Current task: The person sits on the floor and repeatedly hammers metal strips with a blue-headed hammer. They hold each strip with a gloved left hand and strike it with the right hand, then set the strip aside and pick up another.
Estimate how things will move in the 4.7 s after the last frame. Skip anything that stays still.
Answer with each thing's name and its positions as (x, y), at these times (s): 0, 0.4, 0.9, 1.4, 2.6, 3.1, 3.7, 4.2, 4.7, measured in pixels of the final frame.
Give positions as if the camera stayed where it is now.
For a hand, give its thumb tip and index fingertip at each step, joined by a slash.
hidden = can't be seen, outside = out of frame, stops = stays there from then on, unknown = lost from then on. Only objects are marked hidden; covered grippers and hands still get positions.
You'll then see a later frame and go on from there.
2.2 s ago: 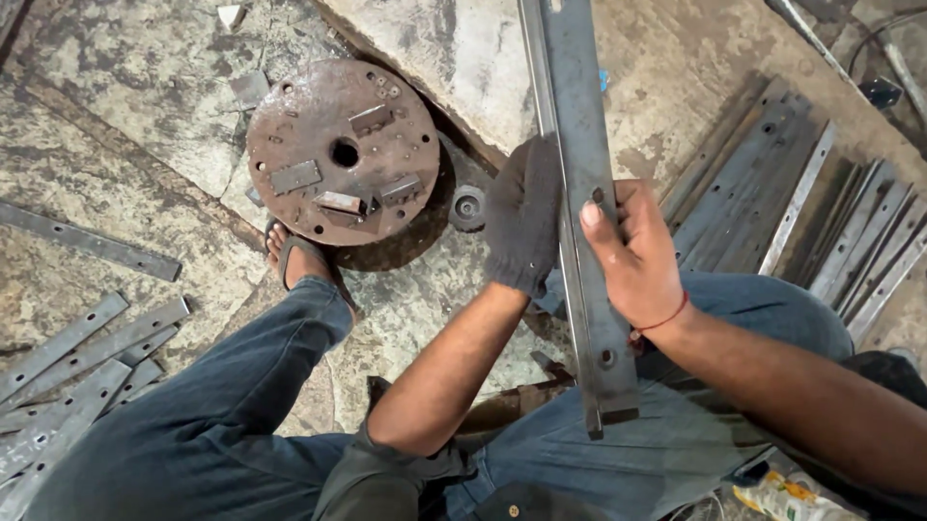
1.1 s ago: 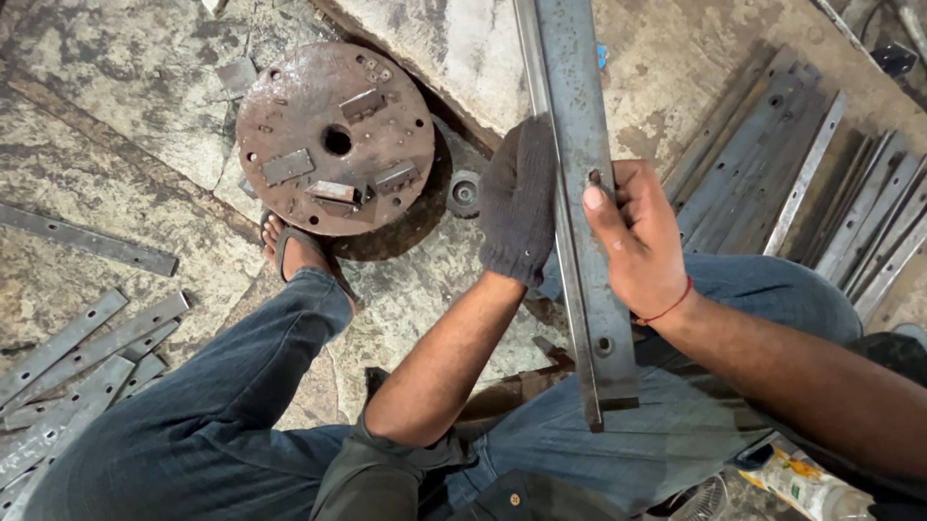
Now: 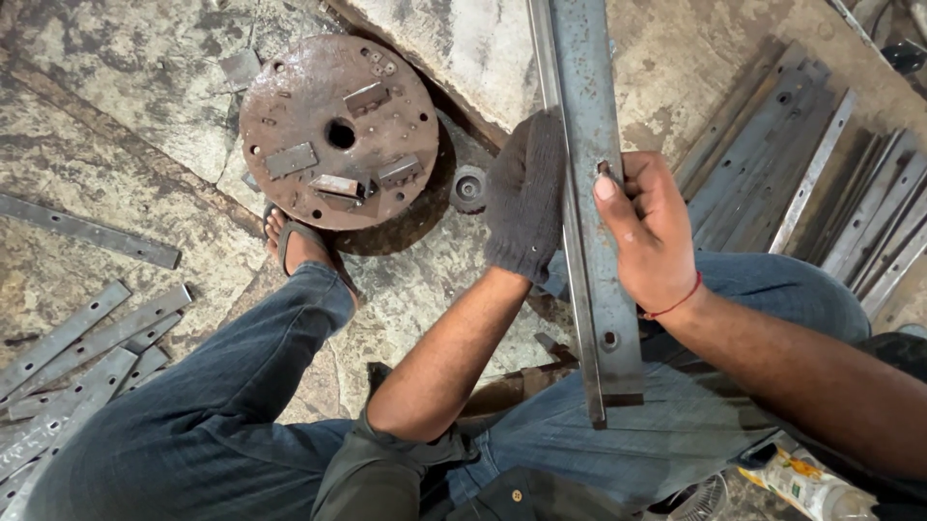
flat metal strip with holes: (597, 169) (596, 171) (598, 171) (600, 179) (416, 134) (395, 148) (395, 140) (397, 135) (411, 150)
narrow steel straightedge bar: (566, 188) (566, 189) (522, 162) (468, 230) (449, 255) stops
blue-headed hammer: (563, 128) (563, 128) (563, 128) (563, 128) (563, 128) (584, 113) (438, 152) (408, 158) (418, 150)
left hand: (551, 132)/(558, 114) (550, 133)/(561, 117) (515, 124)/(528, 132) (478, 218)/(466, 228) (463, 203)/(465, 216) (433, 213)/(427, 226) (431, 202)/(431, 216) (437, 204)/(436, 215) (455, 228)/(456, 244)
right hand: (603, 187)/(604, 179) (604, 188)/(604, 181) (606, 188)/(606, 181) (612, 196)/(612, 193) (520, 157)/(531, 138) (580, 169)/(602, 155) (482, 221)/(493, 233) (456, 213)/(475, 224) (463, 211)/(481, 223)

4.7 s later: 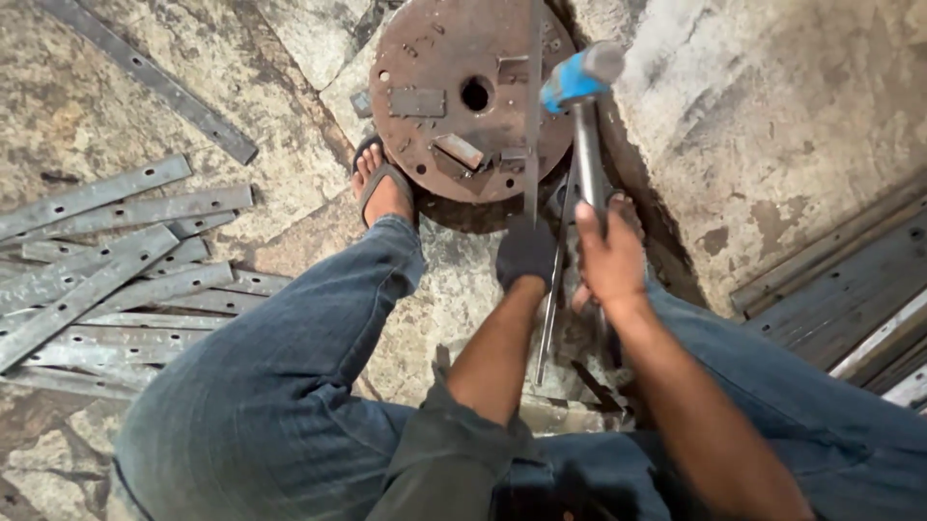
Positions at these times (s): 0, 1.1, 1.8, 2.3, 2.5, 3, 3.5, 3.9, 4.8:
flat metal strip with holes: (533, 116) (529, 80) (537, 143) (539, 90) (544, 84) (536, 114) (561, 143) (530, 109) (537, 76)
blue-headed hammer: (587, 133) (601, 132) (682, 110) (624, 125) (621, 121) (668, 103) (593, 122) (631, 98) (590, 119)
left hand: (540, 215)/(529, 229) (536, 180)/(524, 193) (544, 232)/(536, 246) (545, 189)/(533, 202) (551, 179)/(537, 194) (549, 221)/(534, 232) (557, 241)/(552, 255) (545, 209)/(536, 226) (539, 161)/(529, 178)
right hand: (580, 209)/(583, 227) (591, 218)/(584, 245) (628, 210)/(607, 224) (601, 223)/(603, 219) (583, 207)/(599, 208) (614, 209)/(602, 219) (581, 225)/(570, 247) (595, 200)/(583, 224) (577, 212)/(565, 239)

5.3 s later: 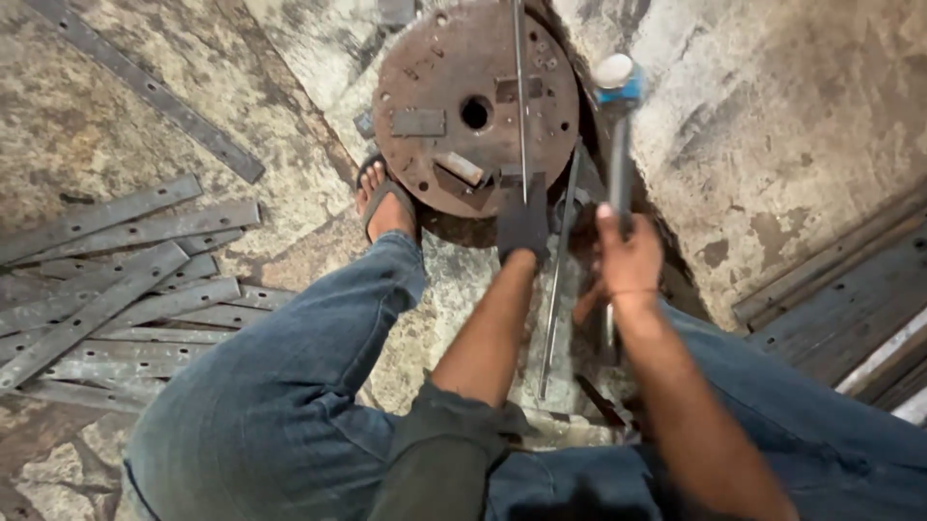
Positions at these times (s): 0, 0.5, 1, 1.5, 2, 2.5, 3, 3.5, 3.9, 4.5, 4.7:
flat metal strip with holes: (521, 104) (535, 133) (630, 195) (648, 183) (702, 167) (737, 175) (741, 171) (734, 171) (735, 172) (775, 189) (712, 174)
narrow steel straightedge bar: (561, 268) (561, 268) (564, 268) (559, 276) (625, 162) (730, 195) (733, 184) (721, 187) (724, 192) (688, 181) (715, 190)
blue-headed hammer: (620, 145) (711, 167) (749, 188) stops
left hand: (541, 186)/(527, 195) (567, 212)/(557, 219) (585, 270)/(574, 269) (565, 285)/(549, 276) (623, 165)/(615, 140) (709, 130)/(719, 87) (699, 127)/(711, 93) (687, 123)/(705, 94) (693, 130)/(704, 92) (663, 117)/(678, 86) (683, 122)/(698, 87)
right hand: (604, 212)/(608, 228) (693, 213)/(707, 207) (628, 202)/(633, 199) (648, 194)/(656, 189) (704, 182)/(727, 146) (738, 191)/(770, 141) (746, 192)/(765, 138) (744, 191)/(756, 131) (744, 190)/(760, 130) (815, 189)/(782, 131) (719, 181)/(733, 143)

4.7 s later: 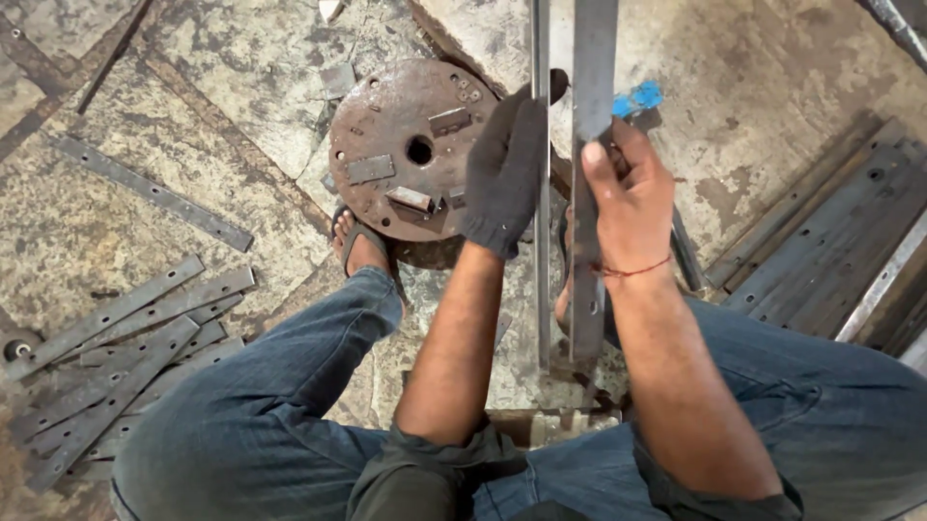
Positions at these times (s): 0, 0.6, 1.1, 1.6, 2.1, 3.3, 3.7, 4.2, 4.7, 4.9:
flat metal strip with holes: (591, 145) (576, 147) (578, 145) (592, 148) (593, 141) (589, 143) (588, 140) (581, 145) (564, 177) (558, 186)
narrow steel straightedge bar: (542, 145) (548, 144) (551, 145) (550, 148) (539, 155) (559, 163) (556, 162) (551, 166) (531, 198) (521, 243)
left hand: (534, 108)/(546, 81) (540, 116)/(546, 91) (542, 115)/(547, 89) (542, 115)/(553, 88) (532, 115)/(551, 93) (553, 125)/(559, 105) (552, 124)/(557, 102) (549, 132)/(550, 113) (532, 188)/(530, 179) (529, 244)/(520, 242)
right hand: (592, 147)/(603, 117) (570, 151)/(590, 113) (576, 148)/(598, 102) (559, 159)/(586, 108) (604, 148)/(598, 187) (601, 145)/(588, 178) (599, 141)/(590, 179) (589, 149)/(587, 187) (565, 180)/(565, 205) (558, 191)/(565, 214)

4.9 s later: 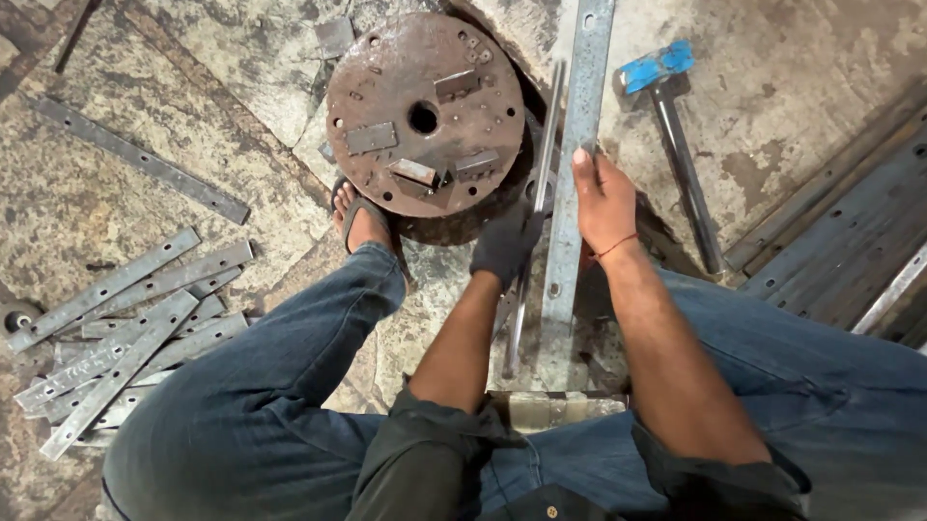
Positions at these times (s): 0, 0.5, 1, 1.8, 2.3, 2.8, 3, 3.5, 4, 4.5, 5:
flat metal strip with holes: (578, 151) (521, 156) (481, 154) (478, 115) (480, 122) (494, 137) (483, 108) (473, 93) (486, 128) (465, 107) (467, 129)
narrow steel straightedge bar: (536, 217) (507, 261) (480, 267) stops
blue-headed hammer: (672, 127) (672, 127) (672, 127) (558, 64) (518, 109) (542, 103) (509, 116) (512, 98) (519, 85) (499, 88) (500, 106)
left hand: (541, 213)/(531, 210) (512, 232)/(514, 244) (508, 217)/(498, 217) (505, 183)/(502, 198) (518, 207)/(514, 217) (533, 223)/(525, 232) (523, 195)/(517, 209) (510, 172)/(512, 190) (522, 212)/(520, 227) (506, 190)/(506, 206) (504, 204)/(508, 220)
right hand: (577, 156)/(583, 182) (517, 164)/(534, 179) (586, 135)/(615, 119) (550, 132)/(558, 153) (507, 164)/(522, 182) (534, 154)/(536, 184) (513, 145)/(527, 172) (516, 133)/(531, 167) (522, 124)/(528, 163) (505, 131)/(516, 167) (506, 149)/(520, 184)

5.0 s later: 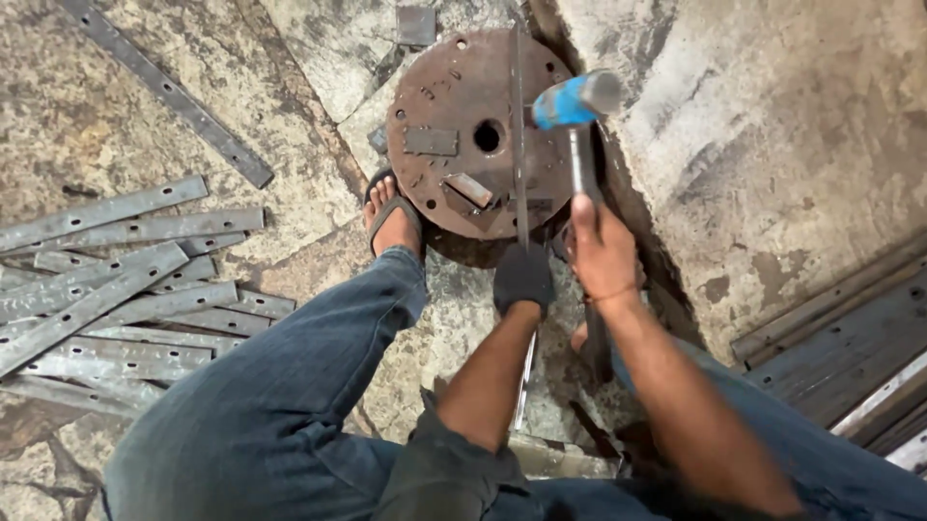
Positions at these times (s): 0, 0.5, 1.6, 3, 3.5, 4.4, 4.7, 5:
flat metal strip with holes: (520, 152) (520, 162) (539, 153) (535, 116) (530, 171) (538, 132) (548, 148) (570, 172)
blue-headed hammer: (581, 152) (573, 190) (614, 157) (569, 182) (578, 160) (605, 190) (712, 216) (726, 233)
left hand: (535, 238)/(530, 254) (541, 279)/(534, 276) (547, 253)/(534, 266) (544, 208)/(533, 224) (540, 263)/(531, 275) (542, 227)/(528, 236) (555, 239)/(532, 249) (578, 256)/(545, 258)
right hand: (578, 198)/(571, 232) (572, 235)/(562, 268) (610, 214)/(594, 240) (569, 224)/(582, 233) (572, 195)/(568, 231) (600, 222)/(599, 243) (687, 242)/(705, 250) (676, 231)/(696, 221)

